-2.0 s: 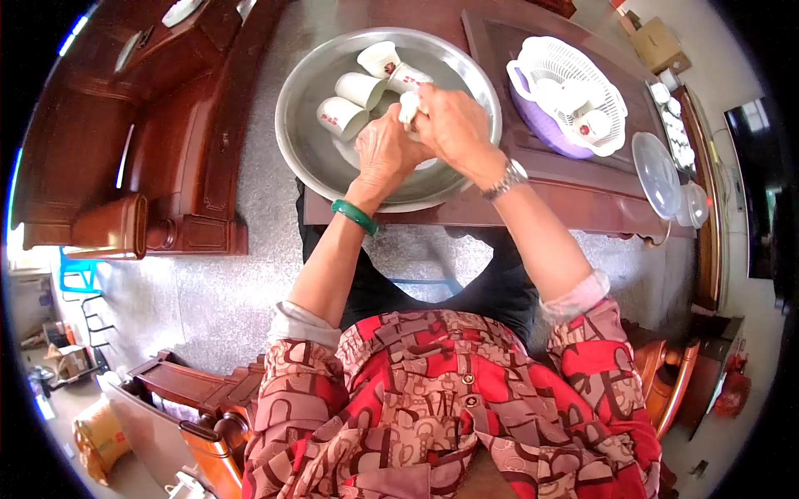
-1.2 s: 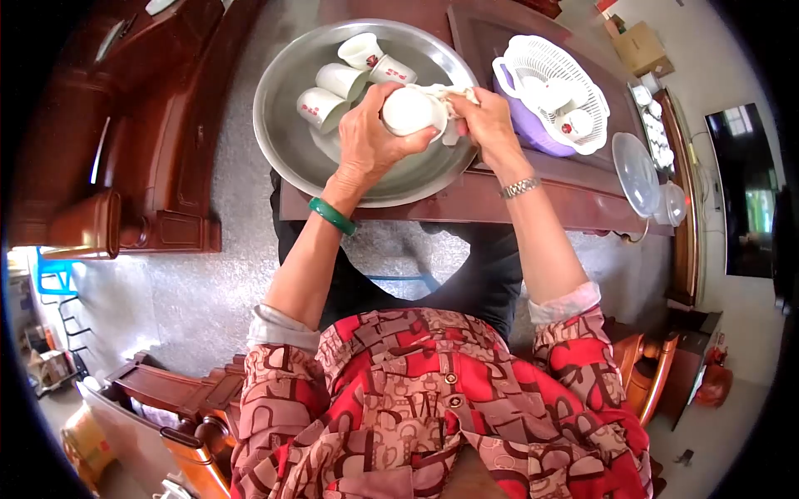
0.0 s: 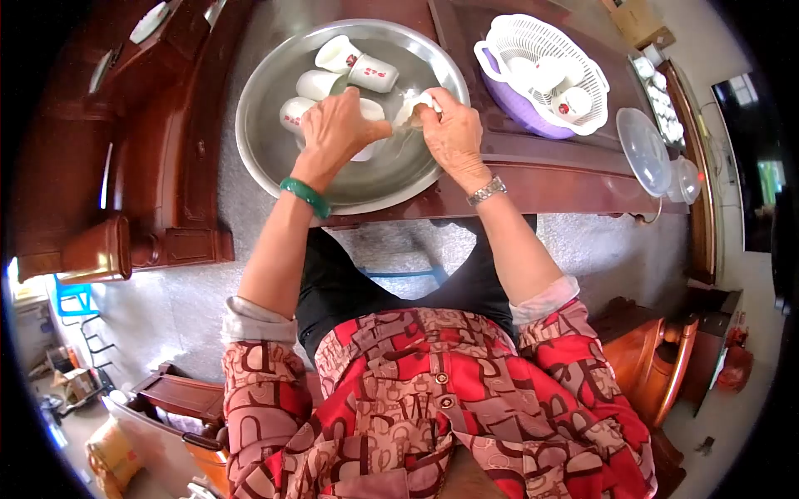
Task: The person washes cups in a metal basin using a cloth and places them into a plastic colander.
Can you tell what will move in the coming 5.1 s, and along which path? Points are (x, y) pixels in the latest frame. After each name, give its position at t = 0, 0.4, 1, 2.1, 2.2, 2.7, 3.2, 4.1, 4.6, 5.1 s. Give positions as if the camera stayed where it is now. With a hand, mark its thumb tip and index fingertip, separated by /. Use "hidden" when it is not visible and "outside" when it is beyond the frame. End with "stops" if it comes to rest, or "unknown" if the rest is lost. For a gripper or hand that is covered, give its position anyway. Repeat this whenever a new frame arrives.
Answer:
white dishcloth: (413, 109) (427, 102) (450, 103) (451, 100) (447, 102) (442, 117) hidden hidden (427, 110) (366, 105)
white cup with red print: (367, 115) hidden hidden (377, 59) (396, 34) (568, 83) (554, 102) stops
white cup with red print: (572, 104) (572, 104) (572, 104) (572, 104) (572, 104) (572, 104) (572, 104) (577, 46) (394, 69) (369, 132)
left hand: (381, 122)/(350, 105) (364, 123)/(361, 116) (332, 128)/(329, 100) (395, 41)/(376, 38) (415, 11)/(397, 20) (575, 95)/(577, 68) (567, 115)/(574, 86) (596, 42)/(579, 34) (424, 71)/(391, 42) (395, 135)/(365, 113)
right hand: (423, 107)/(426, 97) (419, 113)/(425, 103) (424, 117)/(433, 111) (428, 117)/(435, 106) (423, 118)/(432, 106) (417, 128)/(424, 116) (405, 136)/(410, 121) (411, 133)/(411, 121) (429, 112)/(431, 103) (380, 116)/(368, 106)

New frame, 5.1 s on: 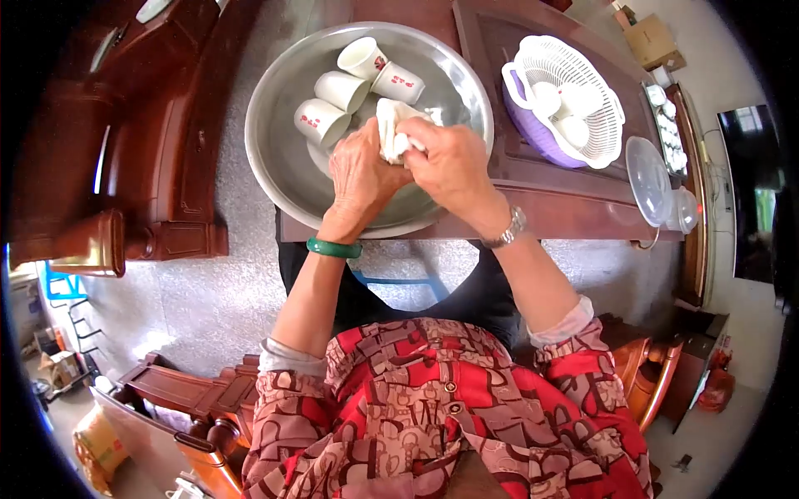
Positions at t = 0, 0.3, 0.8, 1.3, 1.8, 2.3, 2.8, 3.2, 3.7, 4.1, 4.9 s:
white dishcloth: (396, 127) (387, 125) (406, 127) (398, 127) (455, 130) (443, 126) (440, 128) (439, 127) (440, 140) stops
white cup with red print: (390, 150) hidden hidden hidden (409, 132) (385, 131) (386, 142) (397, 153) (378, 135) (381, 125) (387, 105)
left hand: (419, 158)/(389, 131) (418, 160)/(387, 132) (425, 164)/(398, 135) (423, 164)/(396, 131) (430, 155)/(392, 106) (387, 117)/(373, 114) (411, 154)/(376, 124) (417, 177)/(404, 141) (393, 151)/(372, 117) (382, 148)/(380, 131) (425, 111)/(393, 80)
right hand: (409, 141)/(398, 129) (396, 140)/(396, 136) (405, 149)/(409, 147) (403, 144)/(401, 138) (441, 132)/(440, 122) (444, 130)/(445, 123) (448, 132)/(450, 121) (447, 130)/(441, 123) (450, 136)/(450, 128) stops

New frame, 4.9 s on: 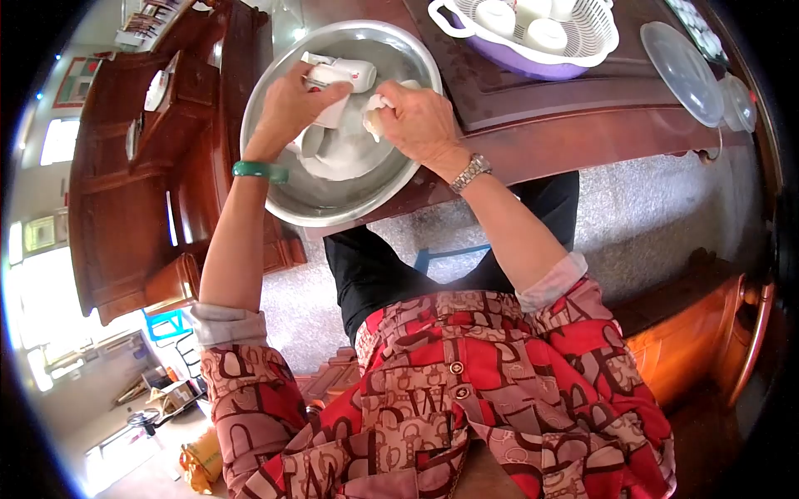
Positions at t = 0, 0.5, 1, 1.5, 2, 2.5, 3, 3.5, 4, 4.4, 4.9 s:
white dishcloth: (376, 112) (378, 113) (409, 90) (407, 93) (406, 95) (405, 98) (403, 100) (377, 98) (312, 121) (317, 130) (359, 112)
white cup with red print: (328, 104) (293, 73) outside (584, 21) (577, 29) stops
white cup with red print: (562, 5) (562, 5) (562, 5) (562, 5) (562, 5) outside outside (332, 112) (339, 137) (341, 144) (329, 128)
left hand: (348, 95)/(322, 81) (296, 55)/(272, 56) outside (599, 35)/(581, 8) (582, 33)/(576, 10) (570, 8)/outside outside (354, 112)/(322, 90) (362, 136)/(331, 116) (362, 139)/(332, 129) (347, 136)/(317, 121)
right hand: (384, 107)/(382, 98) (380, 110)/(382, 100) (381, 110)/(386, 107) (375, 122)/(377, 107) (368, 142)/(364, 124) (377, 129)/(380, 116) (380, 124)/(379, 111) (387, 93)/(384, 83) (317, 126)/(316, 117) (324, 133)/(325, 129) (363, 110)/(365, 109)

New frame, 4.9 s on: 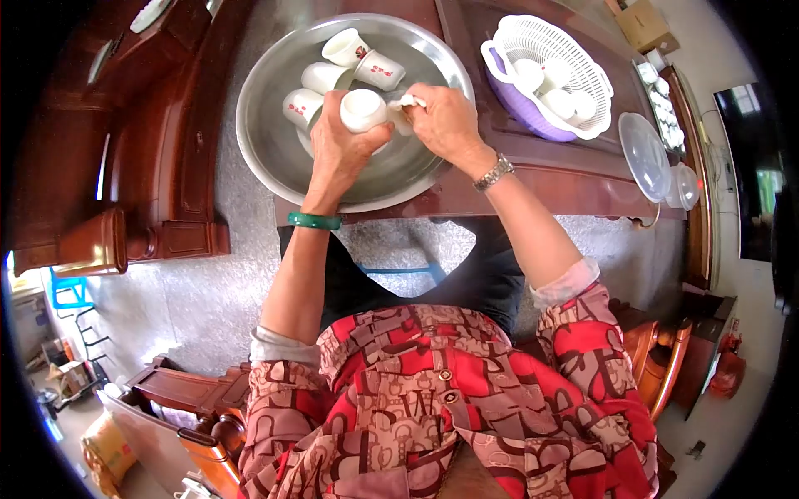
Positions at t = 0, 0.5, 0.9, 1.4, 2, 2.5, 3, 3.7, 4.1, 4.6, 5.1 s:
white dishcloth: (403, 109) (409, 85) (380, 89) (420, 111) (427, 105) (419, 115) (437, 105) hidden hidden (436, 105) (435, 115)
white cup with red print: (365, 111) (367, 112) (372, 115) (368, 116) (376, 116) (351, 54) (405, 25) (583, 66) (578, 77) stops
white cup with red print: (554, 74) (554, 74) (554, 74) (554, 74) (554, 74) (554, 74) (554, 74) (554, 74) (554, 74) (555, 75) (576, 51)
left hand: (389, 126)/(358, 99) (387, 126)/(358, 103) (389, 132)/(358, 111) (370, 136)/(354, 106) (373, 137)/(363, 111) (373, 47)/(345, 32) (431, 22)/(410, 5) (598, 75)/(584, 52) (587, 86)/(577, 65) (554, 87)/(550, 66) (580, 72)/(576, 42)
right hand: (409, 108)/(409, 107) (412, 81)/(407, 74) (388, 91)/(383, 87) (423, 120)/(417, 108) (424, 114)/(424, 111) (423, 119)/(422, 110) (425, 119)/(421, 109) (420, 136)/(428, 141) (389, 132)/(394, 139) (419, 123)/(427, 119) (419, 136)/(423, 133)

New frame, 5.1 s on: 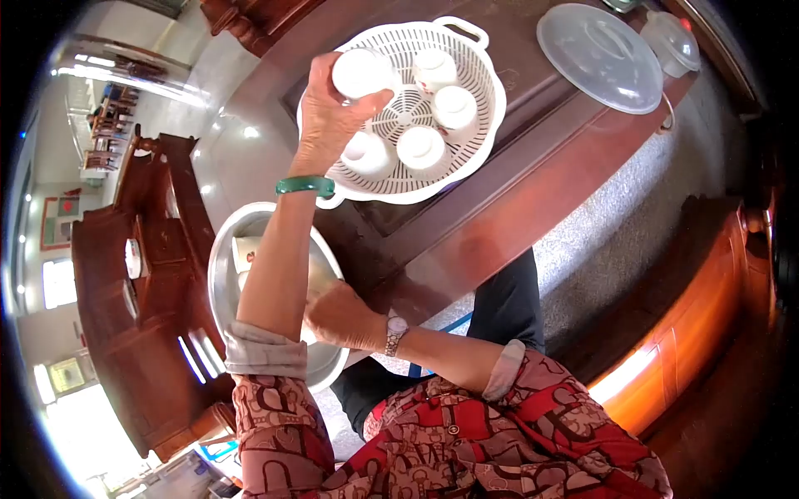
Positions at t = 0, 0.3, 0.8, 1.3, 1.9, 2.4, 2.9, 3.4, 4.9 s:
white dishcloth: (318, 284) (310, 280) (296, 307) (264, 348) (271, 312) (244, 350) (260, 346) (269, 341) (259, 344)
white cup with red print: (365, 76) (267, 195) (264, 344) (281, 345) (274, 340) (275, 340) (282, 341) (284, 338) (275, 343)
left hand: (392, 99)/(357, 62) (300, 210)/(241, 181) (283, 351)/(248, 331) (300, 351)/(269, 335) (293, 350)/(263, 335) (292, 353)/(264, 332) (297, 353)/(269, 335) (298, 351)/(271, 334) (288, 358)/(267, 335)
right hand: (316, 320)/(318, 314) (304, 311)/(306, 307) (294, 298)/(291, 293) (265, 347)/(264, 340) (269, 313)/(265, 303) (248, 355)/(237, 345) (271, 359)/(260, 349) (263, 347)/(267, 331) (262, 341)/(248, 337)

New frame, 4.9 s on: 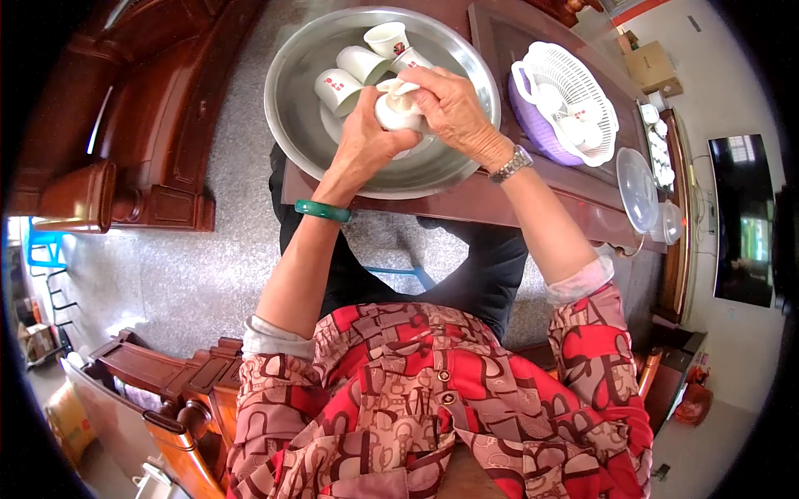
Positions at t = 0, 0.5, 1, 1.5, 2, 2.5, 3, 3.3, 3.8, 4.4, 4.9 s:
white dishcloth: (401, 94) (401, 103) (397, 103) (397, 102) (405, 100) (434, 115) (433, 116) (433, 115) (428, 135) (442, 112) (448, 110)
left hand: (417, 133)/(393, 100) (412, 132)/(389, 102) (414, 134)/(391, 101) (415, 134)/(388, 101) (416, 133)/(389, 99) (423, 128)/(394, 81) (425, 132)/(400, 86) (415, 138)/(399, 102) (406, 129)/(386, 98) (396, 132)/(377, 104) (411, 113)/(389, 90)
right hand: (415, 94)/(402, 77) (408, 99)/(402, 92) (403, 108)/(402, 103) (406, 105)/(406, 101) (411, 95)/(414, 94) (434, 113)/(432, 107) (434, 117)/(433, 108) (441, 112)/(432, 99) (438, 125)/(427, 118) (452, 111)/(450, 107) (458, 111)/(457, 106)

